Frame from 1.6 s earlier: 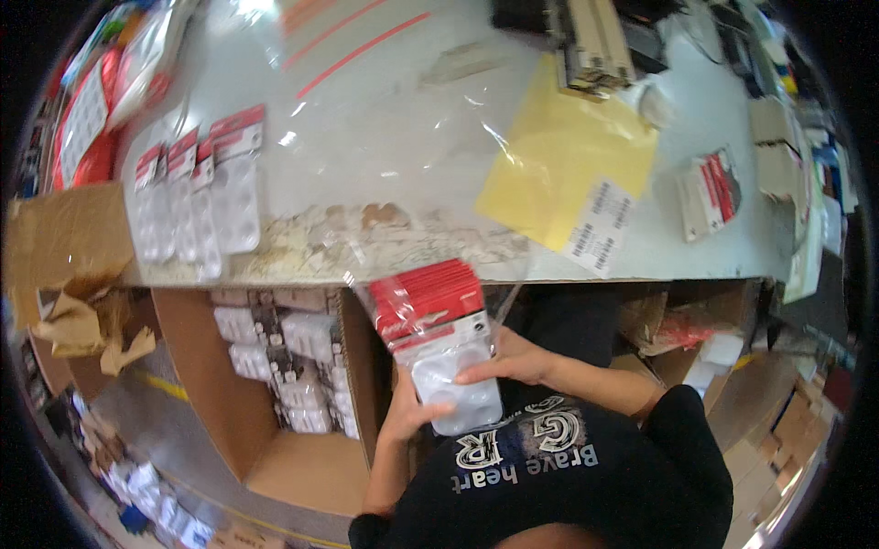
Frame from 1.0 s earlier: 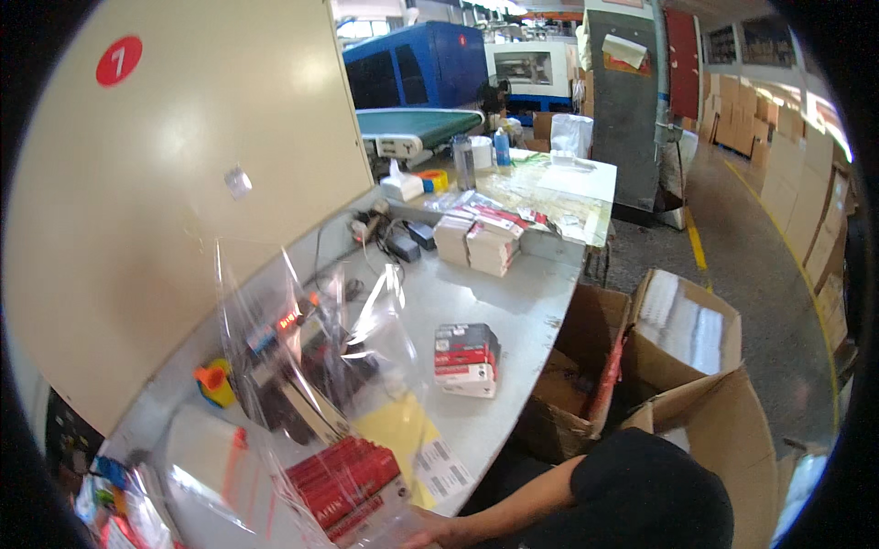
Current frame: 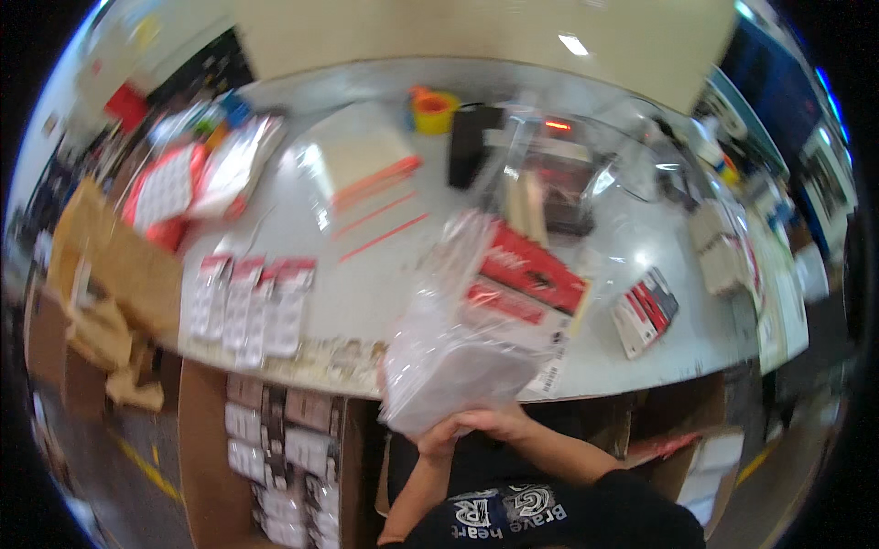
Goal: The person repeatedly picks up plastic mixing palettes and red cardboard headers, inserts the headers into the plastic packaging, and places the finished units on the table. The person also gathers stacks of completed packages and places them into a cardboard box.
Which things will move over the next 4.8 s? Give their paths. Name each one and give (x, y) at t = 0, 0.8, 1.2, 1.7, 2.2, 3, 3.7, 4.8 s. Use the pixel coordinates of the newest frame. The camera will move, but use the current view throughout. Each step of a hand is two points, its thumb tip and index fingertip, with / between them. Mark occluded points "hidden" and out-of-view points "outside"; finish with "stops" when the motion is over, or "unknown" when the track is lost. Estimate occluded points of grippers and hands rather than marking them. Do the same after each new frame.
clear bag of packaged palettes: (474, 332) (486, 312) (466, 303) (394, 325) (393, 313) (435, 317) (423, 318) (457, 462)
right hand: (455, 416)/(446, 367) (498, 381)/(484, 334) (470, 369)/(464, 330) (420, 409)/(434, 367) (449, 412)/(442, 416) (441, 431)/(437, 415) (683, 425)/(688, 418) (534, 425)/(529, 430)

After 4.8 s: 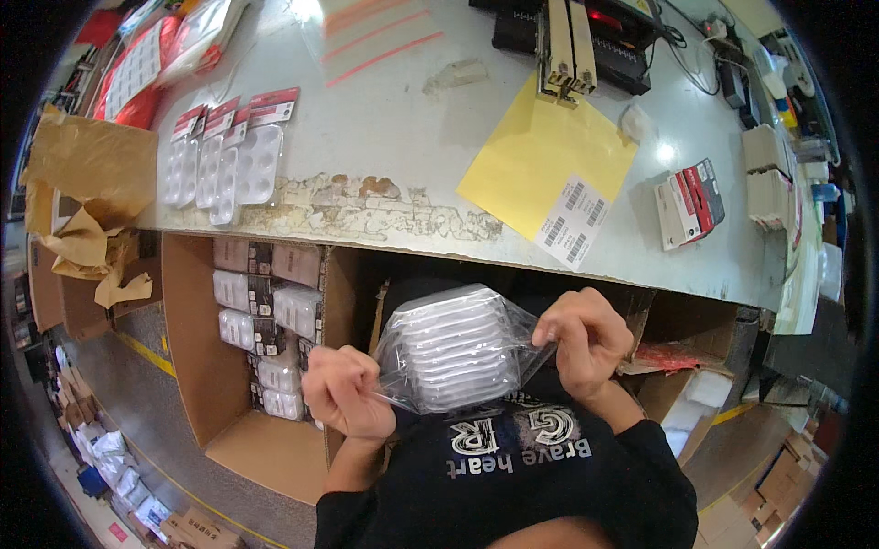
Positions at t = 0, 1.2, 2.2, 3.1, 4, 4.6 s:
clear bag of packaged palettes: (453, 350) (359, 145) (357, 132) (357, 132) (357, 132) (369, 126)
yellow label backing sheet: (549, 172) (549, 172) (526, 257) (533, 216) (539, 169) (539, 169)
white barcode sticker: (574, 196) (574, 196) hidden (552, 270) (381, 126) (402, 119)
left hand: (332, 371)/(346, 377) (427, 151)/(408, 109) (512, 349)/(518, 312) (490, 256)/(488, 243) (366, 186)/(340, 150) (349, 165)/(339, 163)
right hand: (558, 312)/(551, 317) (416, 274)/(396, 259) (558, 288)/(548, 254) (568, 268)/(574, 256) (373, 97)/(379, 96) (409, 86)/(417, 86)

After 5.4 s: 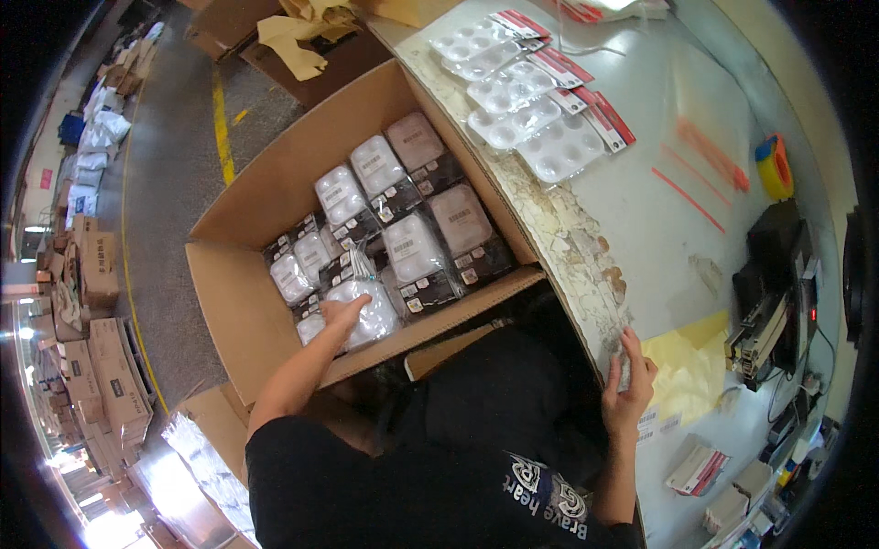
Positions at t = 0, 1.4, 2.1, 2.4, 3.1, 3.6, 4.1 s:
clear bag of packaged palettes: (361, 302) (377, 291) hidden hidden hidden hidden hidden
left hand: (369, 294)/(320, 300) (369, 284)/(398, 280) (582, 196)/(604, 169) (600, 172)/(618, 150) (490, 538)/outside (494, 523)/(507, 532) (495, 520)/(504, 526)
right hand: (617, 361)/(626, 335) (622, 380)/(628, 366) (576, 504)/(599, 505) (400, 529)/(390, 527) (370, 420)/(354, 448) (356, 421)/(351, 441) (353, 421)/(354, 434)

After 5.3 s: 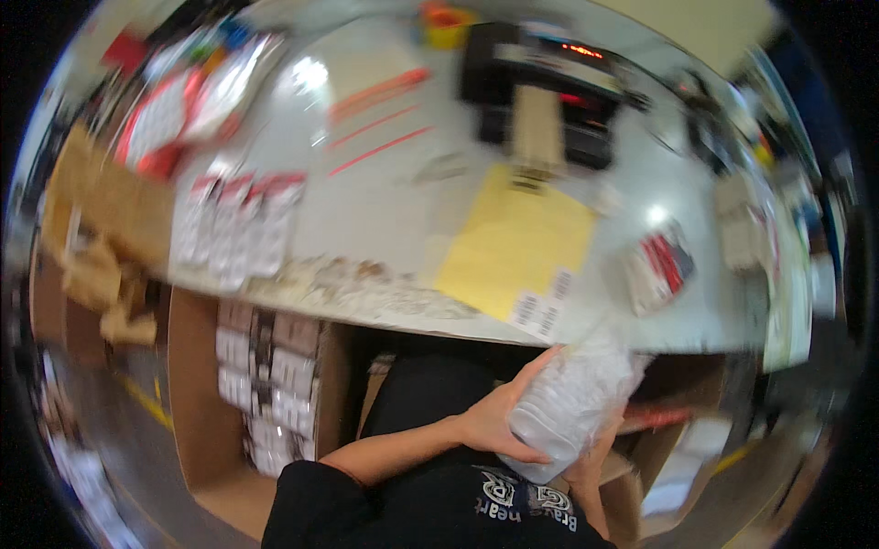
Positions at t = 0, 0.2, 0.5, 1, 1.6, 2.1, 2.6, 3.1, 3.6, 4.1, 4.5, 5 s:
stack of bagged white palettes: (556, 419) (524, 354) (464, 319) (530, 279) (528, 276) (528, 284) stops
second stack of bagged white palettes: (602, 377) (587, 295) (588, 290) (663, 189) (649, 177) stops
crumpled white tissue: (607, 199) (607, 199) (607, 199) (607, 199) (599, 200) (601, 195) (594, 192) (602, 193) (609, 193) (582, 181) stops
red Artix header card: hidden hidden hidden (672, 249) (672, 249) (672, 249) (672, 249) (672, 249) (672, 249) (664, 245) (662, 249) (582, 220)
white palette in clear sleeve: hidden hidden hidden hidden hidden hidden hidden hidden hidden (514, 301) (527, 286) (535, 300)
left hand: (547, 457)/(557, 347) (519, 403)/(490, 300) (483, 348)/(461, 303) (527, 307)/(494, 261) (520, 301)/(488, 259) (469, 269)/(434, 225) (478, 270)/(460, 236) (468, 267)/(455, 242) (472, 269)/(460, 245) (484, 260)/(462, 257) (491, 250)/(477, 244) (526, 263)/(536, 264)
right hand: (564, 423)/(610, 383) (573, 331)/(596, 302) (570, 307)/(585, 286) (672, 193)/(670, 176) (598, 226)/(605, 193) (598, 208)/(603, 184) (588, 193)/(592, 195) (586, 200)/(588, 197) (605, 198)/(607, 183) (681, 237)/(692, 233) (644, 263)/(680, 243) (565, 260)/(576, 237)

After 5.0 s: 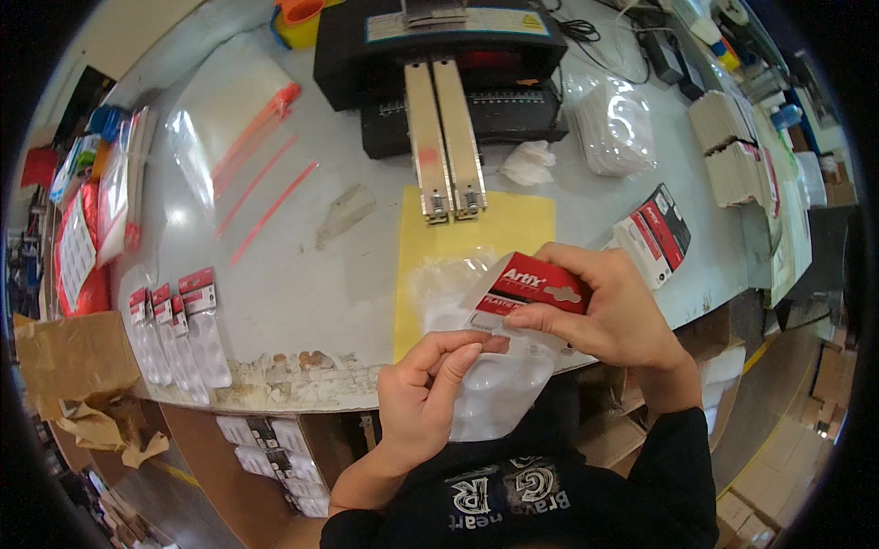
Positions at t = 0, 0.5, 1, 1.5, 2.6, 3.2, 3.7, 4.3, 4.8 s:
red Artix header card: (533, 292) (512, 322) (452, 286) (453, 284) (273, 257) stops
white palette in clear sleeve: (492, 388) (483, 409) (462, 391) (464, 395) (298, 328) stops
red Artix header card: hidden hidden hidden (658, 222) (657, 225) (519, 300) (467, 300) (448, 283) (450, 285)
white palette in clear sleeve: hidden hidden hidden hidden (486, 351) (484, 392) (458, 393) (453, 380) (455, 384)
left hand: (470, 346)/(485, 335) (454, 353)/(462, 353) (396, 327)/(415, 329) (399, 319)/(411, 340) (419, 328)/(403, 335) (459, 350)/(467, 341) (413, 339)/(425, 343) (392, 324)/(415, 329) (396, 328)/(417, 337)
right hand: (522, 330)/(532, 286) (501, 341)/(515, 304) (530, 319)/(520, 327) (517, 311)/(520, 322) (640, 249)/(673, 206) (514, 344)/(526, 285) (510, 328)/(514, 281) (517, 320)/(509, 308) (518, 324)/(515, 331)

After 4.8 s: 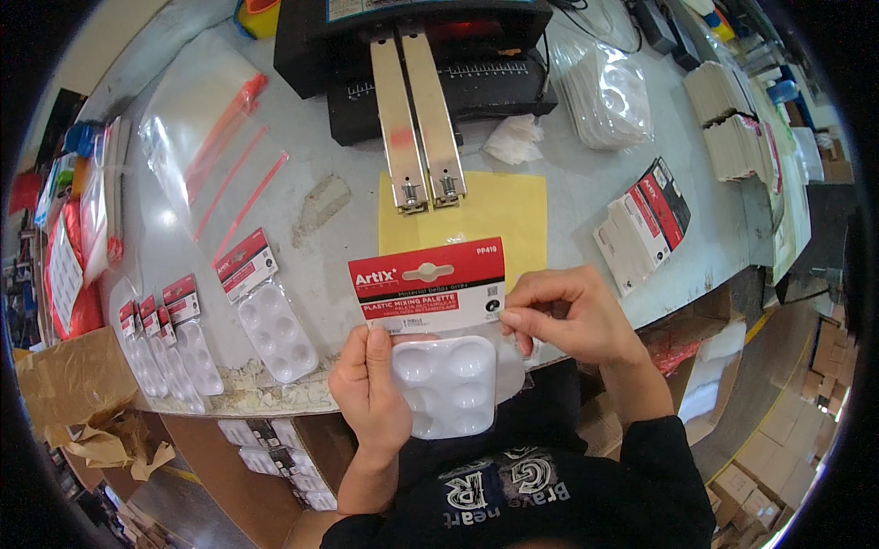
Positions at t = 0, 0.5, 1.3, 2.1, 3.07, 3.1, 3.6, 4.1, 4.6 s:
red Artix header card: (429, 285) (401, 195) (374, 225) (224, 281) stops
white palette in clear sleeve: (444, 387) (435, 302) (399, 334) (255, 351) stops
red Artix header card: hidden (658, 204) (658, 204) (570, 265) (427, 277) (429, 281) (408, 196) (244, 273) (244, 273)
white palette in clear sleeve: hidden hidden (467, 325) (485, 370) (443, 382) (445, 389) (438, 301) (285, 335) (285, 335)
red Artix header card: hidden hidden hidden hidden (658, 201) (658, 201) (658, 201) (654, 205) (493, 269)
white palette in clear sleeve: hidden hidden hidden hidden hidden hidden hidden (464, 332) (481, 364)
left hand: (376, 331)/(401, 337) (370, 227)/(385, 249) (312, 259)/(325, 263) (422, 348)/(431, 335) (370, 327)/(388, 330) (372, 327)/(388, 334) (370, 226)/(384, 249) (333, 296)/(322, 293) (436, 321)/(436, 317)
right hand: (508, 320)/(505, 327) (478, 211)/(472, 225) (577, 203)/(595, 180) (563, 278)/(582, 217) (508, 314)/(506, 315) (508, 316)/(506, 317) (476, 216)/(474, 224) (641, 224)/(671, 193) (496, 310)/(511, 260)

